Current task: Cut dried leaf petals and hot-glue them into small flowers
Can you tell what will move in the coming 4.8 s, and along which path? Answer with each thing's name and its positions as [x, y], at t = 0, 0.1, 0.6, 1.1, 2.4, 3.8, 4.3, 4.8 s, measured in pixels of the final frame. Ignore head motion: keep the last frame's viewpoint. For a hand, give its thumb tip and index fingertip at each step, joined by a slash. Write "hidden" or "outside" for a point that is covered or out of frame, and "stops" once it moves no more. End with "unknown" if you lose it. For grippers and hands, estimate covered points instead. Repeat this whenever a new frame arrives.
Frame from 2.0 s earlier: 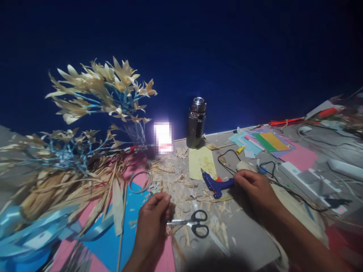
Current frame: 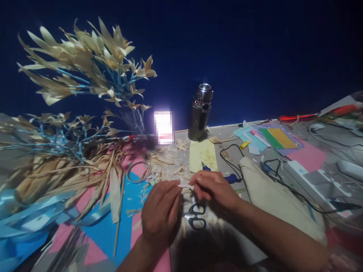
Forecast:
small dried leaf petal piece: [184, 184] [186, 185] [186, 190] [181, 190] [182, 192] [188, 192] [187, 192] [186, 195]
left hand: [179, 194]/[187, 192] [179, 197]/[188, 192] [175, 190]/[179, 188] [175, 182]/[171, 187] [180, 184]/[173, 188] [187, 189]/[182, 193] [184, 191]/[181, 193] [182, 187]/[178, 192]
right hand: [193, 176]/[189, 186] [197, 173]/[191, 189] [190, 192]/[193, 194] [188, 197]/[189, 201] [187, 194]/[188, 194] [185, 192]/[192, 191] [186, 195]/[190, 191] [192, 183]/[196, 185]

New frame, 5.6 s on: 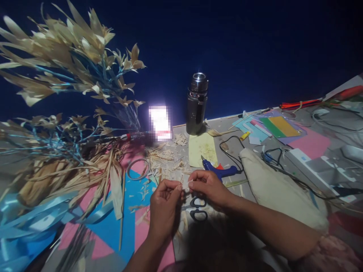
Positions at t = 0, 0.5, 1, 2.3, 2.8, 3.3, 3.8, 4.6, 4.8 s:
small dried leaf petal piece: [185, 186] [185, 184] [184, 189] [190, 186] [192, 197] [181, 180] [186, 169] [189, 169] [189, 170]
left hand: [182, 184]/[178, 188] [180, 184]/[176, 188] [181, 183]/[175, 187] [188, 186]/[183, 188] [194, 194]/[185, 197] [182, 177]/[175, 182] [184, 163]/[177, 168] [186, 165]/[182, 169] [186, 165]/[182, 169]
right hand: [187, 185]/[189, 186] [189, 182]/[186, 186] [195, 173]/[195, 176] [194, 187]/[196, 190] [191, 198]/[196, 199] [225, 177]/[218, 171] [228, 172]/[221, 167] [217, 191]/[217, 182] [217, 191]/[218, 182]

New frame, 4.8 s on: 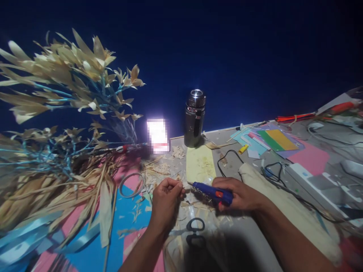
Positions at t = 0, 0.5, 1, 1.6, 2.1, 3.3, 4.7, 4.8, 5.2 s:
blue hot glue gun: [213, 193] [214, 191] [215, 189] [215, 187] [214, 185] [218, 180] [222, 189] stops
small dried leaf petal piece: [187, 187] [185, 186] [185, 186] [185, 186] [184, 183] [186, 189] [201, 192] stops
left hand: [183, 182]/[179, 186] [185, 183]/[178, 188] [185, 183]/[178, 188] [185, 183]/[179, 187] [182, 182]/[176, 186] [182, 182]/[175, 186] [196, 193]/[190, 197] [197, 193]/[191, 197] [201, 196]/[195, 202]
right hand: [217, 214]/[217, 202] [217, 212]/[220, 201] [219, 205]/[219, 200] [218, 201]/[215, 197] [217, 201]/[216, 197] [216, 191]/[220, 190] [204, 189]/[208, 191] [204, 190]/[209, 192] [201, 193]/[205, 196]

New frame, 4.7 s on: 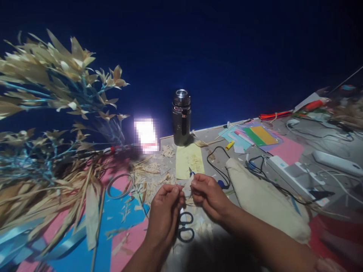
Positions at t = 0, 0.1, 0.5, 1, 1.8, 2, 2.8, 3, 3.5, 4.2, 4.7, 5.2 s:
small dried leaf petal piece: [187, 187] [188, 187] [186, 188] [183, 187] [185, 191] [186, 191] [187, 192] [187, 194] [187, 195] [187, 192] [189, 191] [190, 195]
left hand: [181, 188]/[177, 193] [182, 188]/[177, 193] [186, 191]/[182, 197] [184, 189]/[179, 194] [174, 188]/[170, 189] [174, 189]/[170, 189] [177, 194]/[176, 197] [181, 197]/[180, 202] [185, 201]/[182, 194] [184, 195]/[179, 195] [188, 199]/[183, 201] [190, 200]/[184, 203]
right hand: [189, 184]/[194, 186] [190, 184]/[195, 187] [187, 188]/[191, 190] [183, 191]/[188, 192] [192, 192]/[191, 191] [192, 193]/[191, 191] [191, 192]/[191, 191] [192, 195]/[190, 195] [193, 197]/[190, 197] [193, 191]/[190, 190] [189, 197]/[192, 197] [191, 197]/[193, 198]

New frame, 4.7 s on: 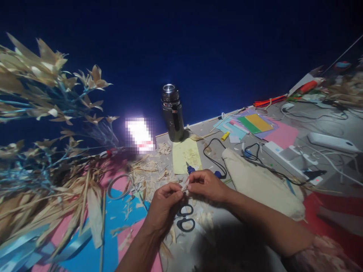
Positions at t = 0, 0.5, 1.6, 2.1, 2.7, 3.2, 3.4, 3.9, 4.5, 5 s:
left hand: [184, 192]/[181, 195] [186, 193]/[182, 196] [183, 189]/[178, 194] [182, 188]/[178, 192] [184, 191]/[184, 188] [186, 191]/[184, 196] [186, 192]/[185, 196] [184, 191]/[182, 182] [177, 187]/[176, 192] [182, 191]/[179, 196]
right hand: [186, 190]/[189, 190] [188, 190]/[190, 191] [182, 193]/[184, 183] [185, 184]/[185, 181] [188, 184]/[190, 185] [187, 186]/[190, 188] [187, 186]/[190, 188] [190, 183]/[192, 184] [189, 181]/[187, 182] [187, 188]/[185, 186]

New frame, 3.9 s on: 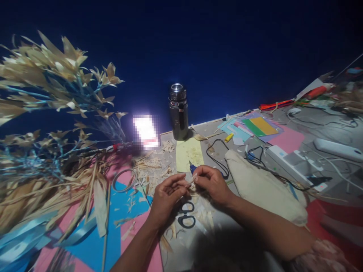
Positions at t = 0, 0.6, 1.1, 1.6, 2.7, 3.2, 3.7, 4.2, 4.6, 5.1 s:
small dried leaf petal piece: [191, 184] [186, 183] [187, 187] [189, 187] [186, 185] [187, 184] [182, 190] [185, 189] [186, 191] [185, 193]
left hand: [187, 187]/[185, 179] [180, 183]/[179, 188] [185, 187]/[182, 191] [187, 191]/[184, 197] [183, 189]/[184, 193] [181, 192]/[186, 189] [177, 185]/[177, 191] [182, 190]/[181, 194] [184, 193]/[182, 197] [181, 190]/[181, 200]
right hand: [193, 180]/[195, 181] [191, 178]/[190, 179] [190, 185]/[187, 183] [189, 184]/[191, 188] [183, 186]/[188, 188] [184, 185]/[190, 187] [184, 192]/[186, 189] [183, 188]/[187, 189] [185, 189]/[186, 191] [184, 191]/[186, 192]

